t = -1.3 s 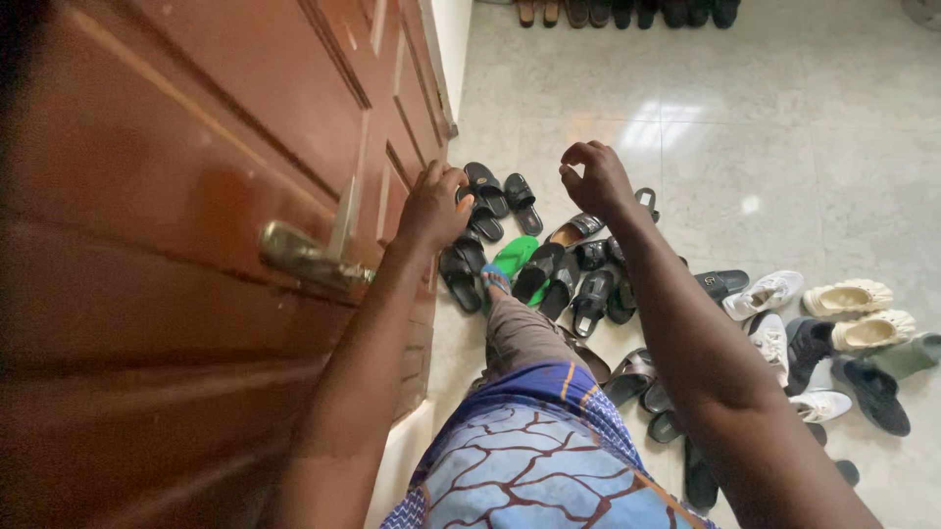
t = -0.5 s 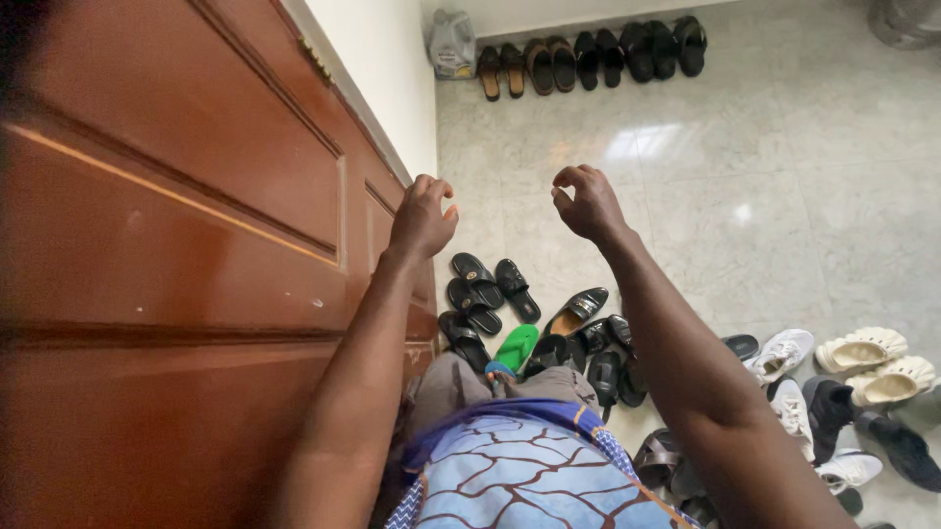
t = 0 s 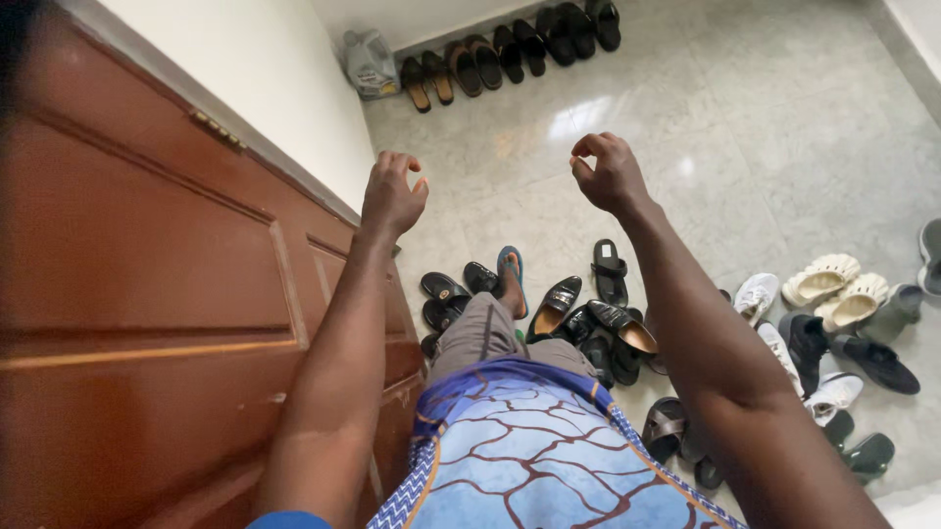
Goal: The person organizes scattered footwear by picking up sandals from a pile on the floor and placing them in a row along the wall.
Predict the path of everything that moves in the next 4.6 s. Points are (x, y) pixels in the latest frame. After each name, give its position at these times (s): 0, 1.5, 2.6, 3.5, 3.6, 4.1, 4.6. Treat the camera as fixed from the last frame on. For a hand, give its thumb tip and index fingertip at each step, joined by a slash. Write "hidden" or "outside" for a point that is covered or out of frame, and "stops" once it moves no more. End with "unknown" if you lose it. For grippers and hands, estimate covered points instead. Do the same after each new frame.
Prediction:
left hand: (424, 182)/(414, 169) outside outside outside outside outside outside
right hand: (577, 160)/(578, 155) outside outside outside outside outside (934, 271)/(939, 279)

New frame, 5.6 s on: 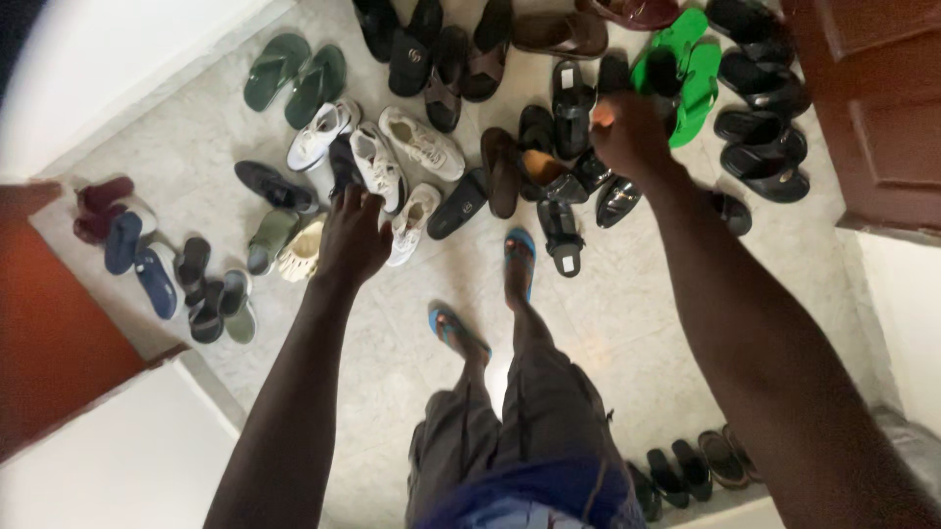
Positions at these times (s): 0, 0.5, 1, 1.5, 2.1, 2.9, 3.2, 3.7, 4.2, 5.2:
black thong sandal with olive-green strap: (538, 135) (538, 135) (535, 147) (552, 142) (552, 122) (674, 403) outside outside outside outside
left hand: (388, 226)/(381, 201) (438, 190)/(434, 171) (456, 219)/(452, 209) (452, 215)/(445, 206) (439, 198)/(432, 185) (610, 312)/(600, 285) (683, 433)/(676, 402) outside outside outside
right hand: (596, 126)/(598, 117) (556, 143)/(560, 142) (531, 150)/(547, 156) (548, 154)/(558, 160) (580, 121)/(578, 134) (727, 479)/(777, 473) outside outside outside outside

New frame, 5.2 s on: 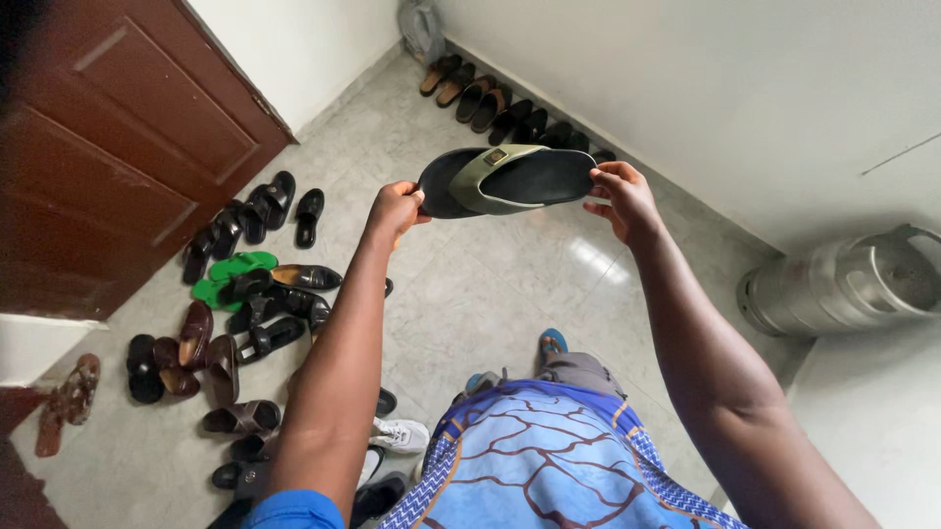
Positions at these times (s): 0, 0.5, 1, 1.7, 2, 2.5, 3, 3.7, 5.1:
black thong sandal with olive-green strap: (507, 181) (565, 165) (695, 147) (734, 106) (689, 95) (683, 107) (658, 154) (624, 194) (611, 198)
left hand: (422, 190)/(428, 193) (482, 174)/(481, 180) (602, 137)/(597, 139) (680, 82)/(668, 77) (631, 81)/(623, 72) (581, 73)/(564, 80) (555, 157)/(561, 157) (552, 189)/(552, 191) (551, 207)/(549, 209)
right hand: (594, 170)/(592, 168) (659, 163)/(654, 164) (791, 158)/(779, 162) (757, 127)/(754, 92) (708, 106)/(703, 83) (689, 132)/(701, 132) (660, 174)/(669, 173) (627, 210)/(634, 210) (614, 214)/(621, 213)

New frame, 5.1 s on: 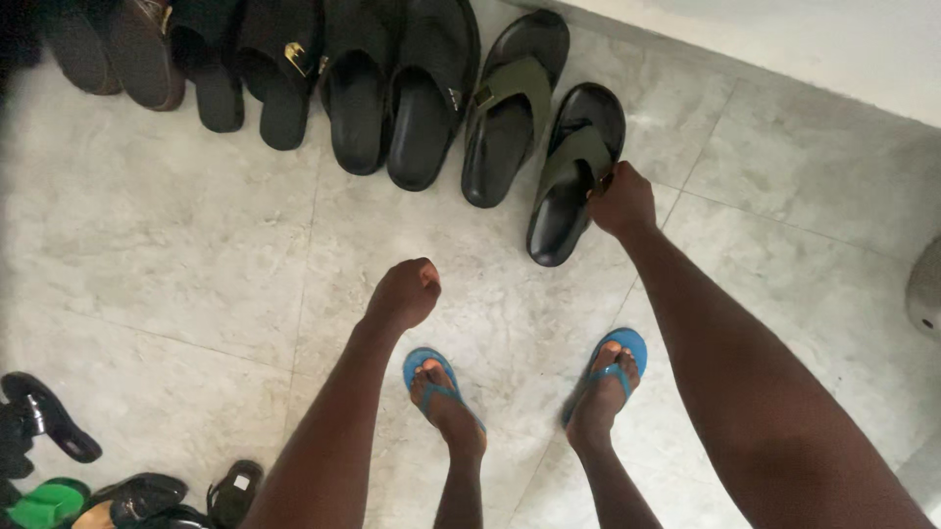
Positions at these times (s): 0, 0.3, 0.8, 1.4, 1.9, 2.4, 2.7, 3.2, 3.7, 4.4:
black thong sandal with olive-green strap: (575, 173) (580, 135) (572, 165) stops
left hand: (433, 283)/(431, 285) (424, 289)/(425, 292) (426, 318)/(428, 319) (220, 486)/(228, 471) unknown
right hand: (592, 193)/(610, 182) (605, 157)/(623, 140) (566, 236)/(590, 220) (605, 376)/(621, 303) unknown

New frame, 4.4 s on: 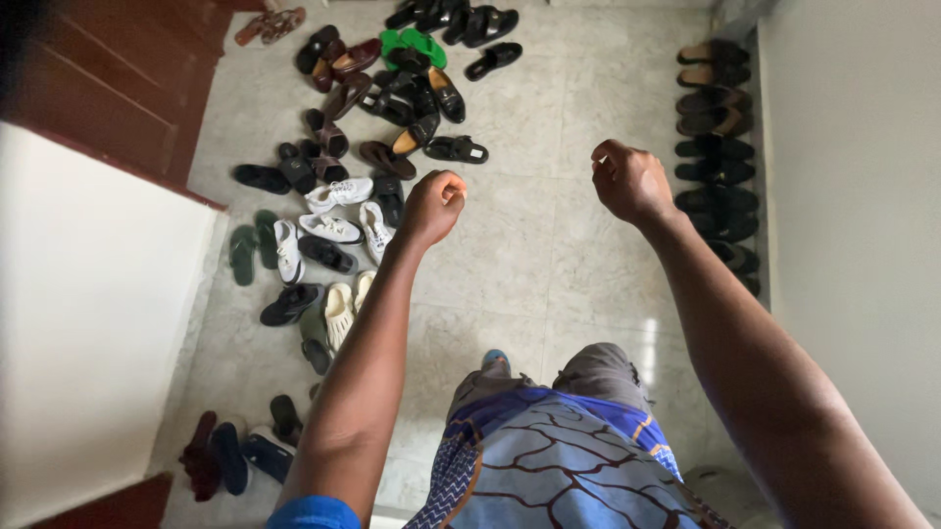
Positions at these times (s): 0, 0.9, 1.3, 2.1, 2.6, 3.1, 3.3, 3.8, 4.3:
left hand: (461, 195)/(459, 191) (447, 349)/(440, 344) (405, 355)/(399, 350) (303, 379)/(301, 368) (300, 350)/(303, 338) (335, 221)/(335, 210) (375, 170)/(372, 161) (439, 79)/(438, 70) outside
right hand: (603, 166)/(599, 159) (564, 234)/(554, 224) (522, 245)/(513, 232) (433, 276)/(427, 261) (422, 240)/(415, 225) (444, 124)/(436, 108) (487, 80)/(481, 66) outside outside

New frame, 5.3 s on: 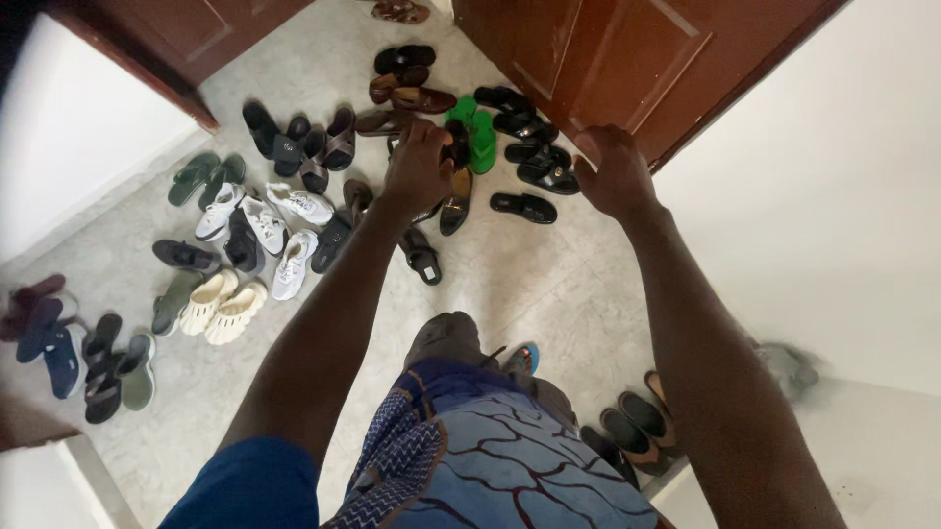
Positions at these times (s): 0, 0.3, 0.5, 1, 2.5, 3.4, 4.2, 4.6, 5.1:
left hand: (448, 162)/(446, 136) (434, 119)/(422, 75) (431, 87)/(411, 42) (437, 9)/outside outside outside outside (267, 21)/(238, 23) (306, 134)/(288, 138)
right hand: (577, 161)/(579, 137) (570, 88)/(565, 78) (561, 57)/(560, 52) outside outside outside outside outside (309, 71)/(308, 72)

